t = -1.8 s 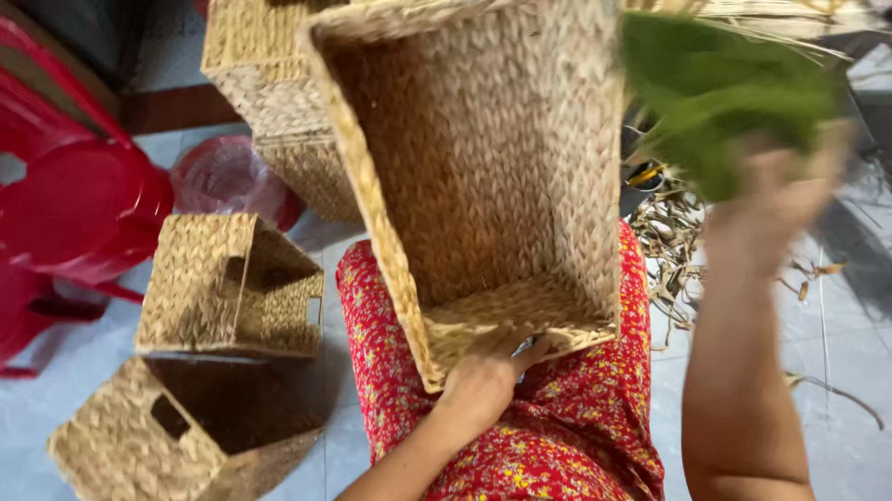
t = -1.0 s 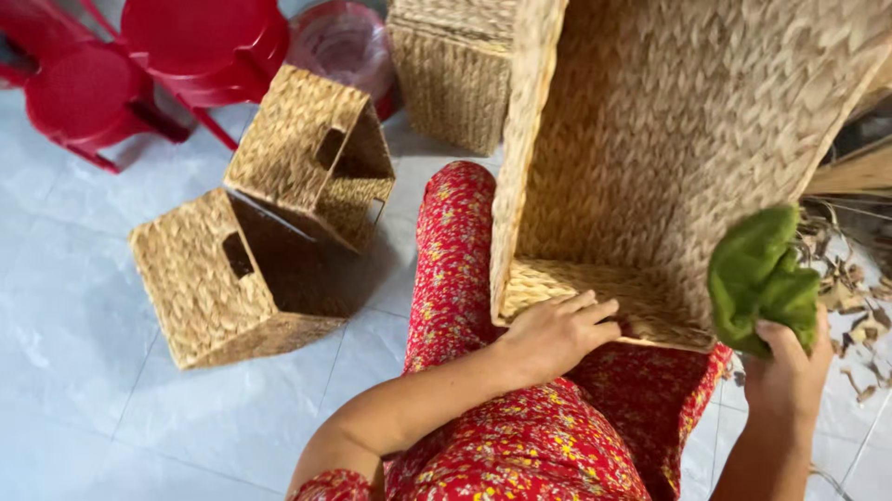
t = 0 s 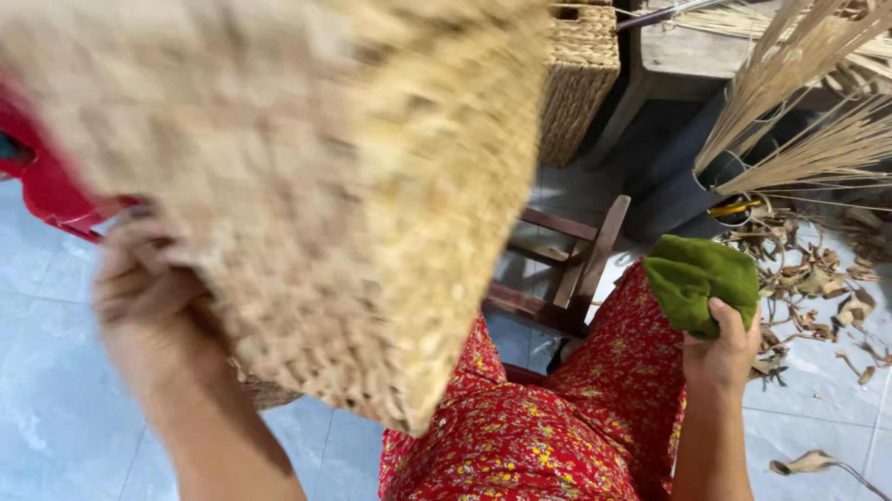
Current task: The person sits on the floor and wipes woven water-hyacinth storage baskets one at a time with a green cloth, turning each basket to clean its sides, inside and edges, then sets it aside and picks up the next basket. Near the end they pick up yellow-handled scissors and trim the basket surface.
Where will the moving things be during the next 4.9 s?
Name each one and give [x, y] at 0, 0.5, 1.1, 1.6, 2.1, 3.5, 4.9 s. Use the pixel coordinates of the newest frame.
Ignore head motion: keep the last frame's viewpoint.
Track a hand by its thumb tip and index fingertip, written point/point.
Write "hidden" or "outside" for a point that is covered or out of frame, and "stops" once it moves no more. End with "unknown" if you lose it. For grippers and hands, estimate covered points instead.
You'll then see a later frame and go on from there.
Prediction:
woven water-hyacinth basket: [321, 181] [113, 401] outside [104, 494] [287, 344] stops
woven water-hyacinth basket: [394, 70] [394, 70] [394, 70] [394, 70] [394, 70] outside [578, 181]
green cloth: [701, 283] [687, 260] [643, 244] [610, 235] [642, 160] [622, 152] [750, 250]
right hand: [716, 302]/[735, 269] [696, 281]/[718, 245] [659, 258]/[665, 228] [621, 249]/[634, 218] [651, 167]/[667, 151] [627, 155]/[635, 142] [759, 246]/[773, 234]

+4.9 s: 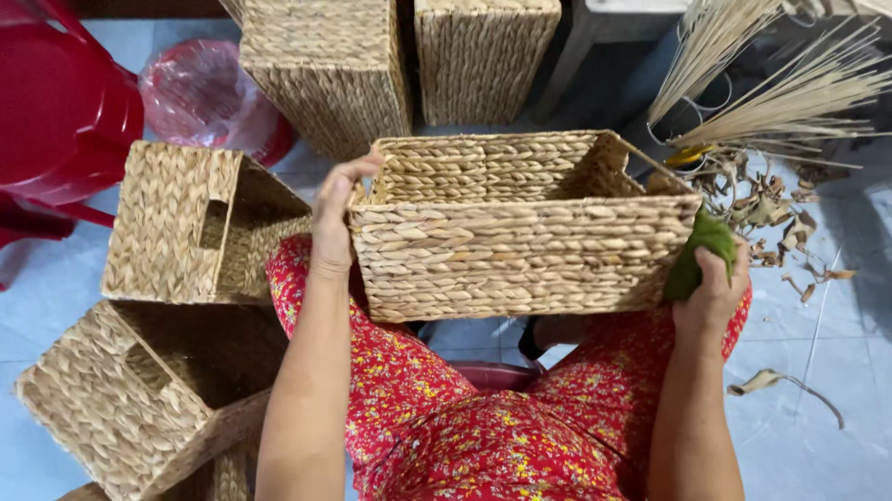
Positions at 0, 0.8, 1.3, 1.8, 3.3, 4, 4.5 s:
green cloth: [701, 253] [465, 205] [597, 184] [455, 205] [583, 246] [506, 279] [505, 249]
right hand: [709, 249]/[722, 235] [455, 236]/[451, 193] [541, 211]/[557, 191] [448, 256]/[433, 245] [536, 282]/[541, 274] [505, 319]/[495, 315] [464, 293]/[467, 278]

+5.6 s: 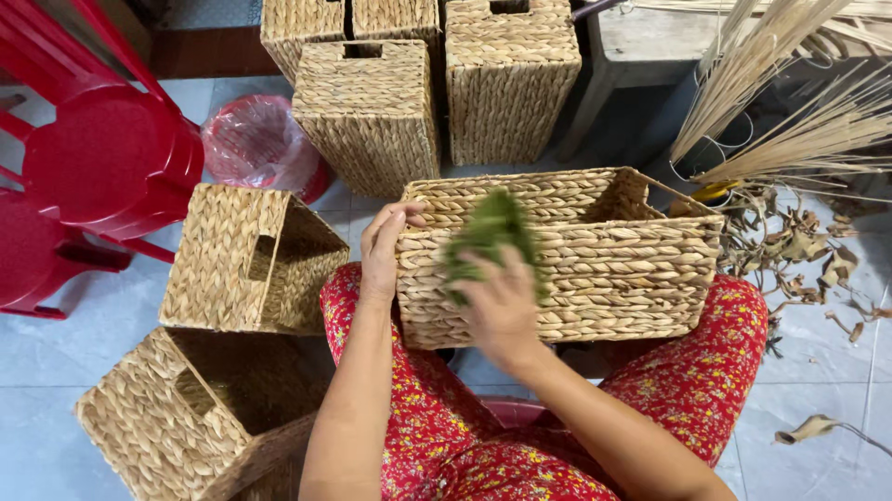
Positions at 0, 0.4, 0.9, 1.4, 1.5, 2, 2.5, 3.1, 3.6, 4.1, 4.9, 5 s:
green cloth: [491, 245] [535, 239] [623, 214] [464, 238] [501, 234] [641, 207] [466, 228] [607, 211] [530, 242] [599, 239] [661, 270] [637, 270]
left hand: [397, 214]/[418, 210] [400, 217]/[418, 212] [388, 214]/[412, 233] [386, 210]/[408, 238] [387, 212]/[408, 240] [385, 211]/[405, 241] [386, 213]/[407, 240] [387, 215]/[404, 241] [388, 216]/[404, 243] [388, 215]/[404, 241] [395, 213]/[412, 234] [394, 213]/[411, 235]
right hand: [465, 294]/[458, 284] [537, 281]/[513, 255] [576, 250]/[582, 230] [457, 272]/[446, 219] [495, 268]/[491, 218] [606, 234]/[624, 211] [457, 268]/[450, 231] [562, 245]/[564, 232] [522, 282]/[508, 271] [547, 275]/[539, 263] [619, 307]/[618, 280] [580, 307]/[579, 283]

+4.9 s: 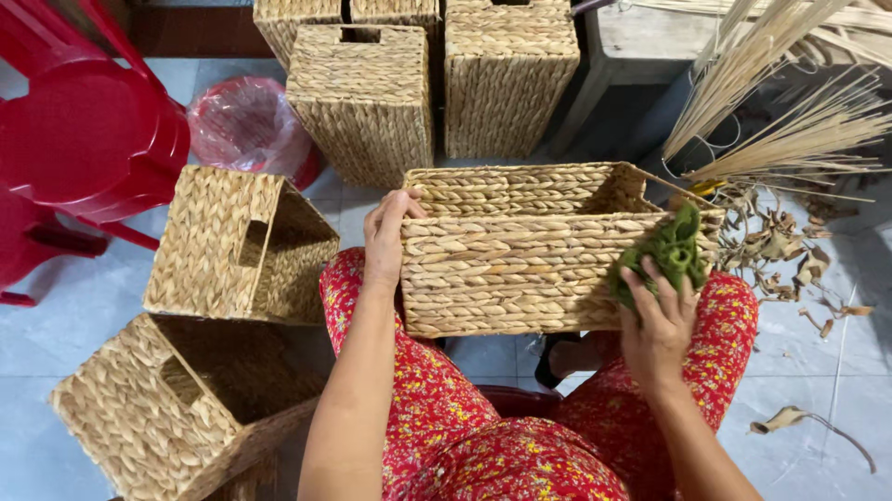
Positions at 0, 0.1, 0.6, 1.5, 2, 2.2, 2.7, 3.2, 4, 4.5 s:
green cloth: [661, 259] [637, 259] [444, 293] [443, 297] [672, 281] [585, 278] [512, 286] [583, 276] [684, 270] [687, 261]
left hand: [401, 197]/[417, 220] [400, 198]/[416, 220] [396, 198]/[416, 221] [397, 199]/[415, 223] [400, 199]/[417, 222] [398, 198]/[416, 222] [398, 201]/[416, 225] [397, 201]/[414, 225] [403, 199]/[419, 220] [415, 188]/[429, 205]
right hand: [618, 295]/[619, 268] [580, 295]/[581, 271] [473, 347]/[440, 335] [460, 355]/[427, 343] [633, 318]/[638, 294] [538, 316]/[535, 302] [523, 328]/[504, 318] [533, 316]/[529, 303] [646, 305]/[652, 286] [640, 298]/[640, 281]

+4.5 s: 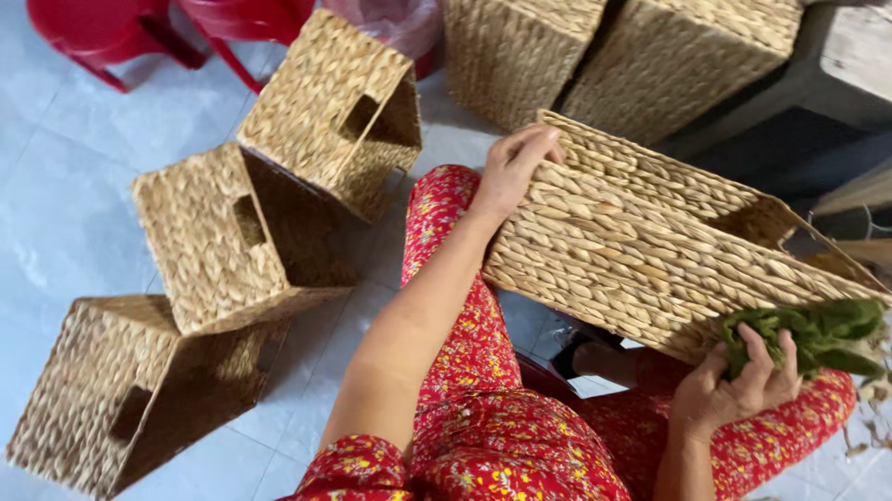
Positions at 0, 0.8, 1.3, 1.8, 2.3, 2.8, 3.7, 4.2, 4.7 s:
woven water-hyacinth basket: [669, 248] [684, 260] [678, 258] [677, 269] [671, 263] [667, 270] [613, 260] stops
green cloth: [801, 338] [611, 272] [713, 312] [571, 261] [810, 350] [574, 214] [556, 218] [740, 296] [606, 273]
left hand: [550, 136]/[552, 160] [542, 140]/[543, 169] [540, 138]/[542, 169] [531, 143]/[537, 172] [531, 145]/[535, 173] [521, 145]/[529, 168] [496, 147]/[506, 165] [503, 151]/[503, 177] [500, 147]/[501, 175]
right hand: [722, 350]/[735, 334] [597, 323]/[584, 301] [634, 321]/[649, 312] [556, 315]/[544, 288] [744, 359]/[763, 347] [538, 269]/[533, 238] [522, 272]/[525, 265] [696, 336]/[701, 316] [546, 316]/[556, 308]

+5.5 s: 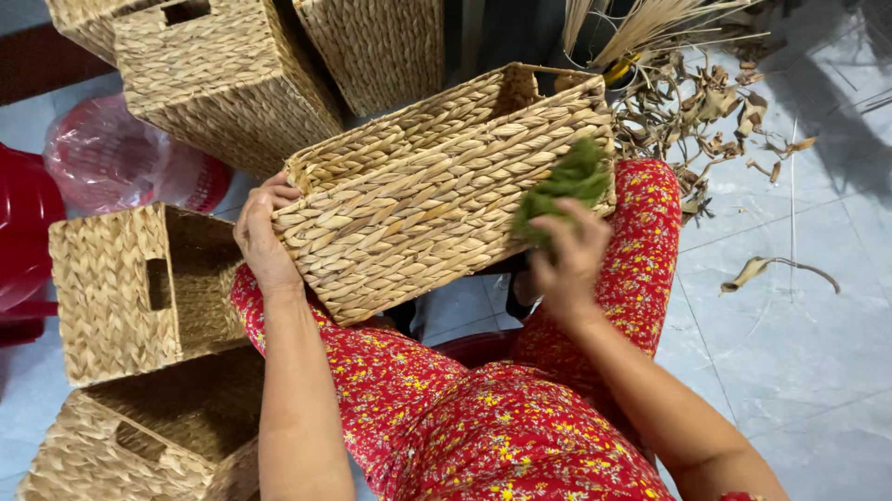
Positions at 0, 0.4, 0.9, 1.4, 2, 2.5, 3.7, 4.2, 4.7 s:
woven water-hyacinth basket: [446, 192] [453, 189] [464, 167] [472, 168] [580, 194] [497, 252] [511, 224] [473, 192] [514, 175]
green cloth: [564, 195] [385, 276] [581, 187] [676, 202] [696, 199] [719, 195] [414, 263] [589, 161] [409, 293]
left hand: [262, 200]/[288, 211] [265, 195]/[292, 207] [452, 106]/[443, 89] [595, 52]/[577, 66] [408, 81]/[434, 103] [341, 198]/[348, 225] [356, 168]/[368, 184] [386, 136]/[391, 116] [372, 137]/[383, 119]
right hand: [538, 247]/[531, 226] [421, 313]/[398, 307] [602, 204]/[607, 174] [713, 205]/[712, 176] [708, 168]/[709, 132] [734, 203]/[764, 171] [427, 315]/[400, 299] [548, 171]/[538, 146] [444, 349]/[419, 345]

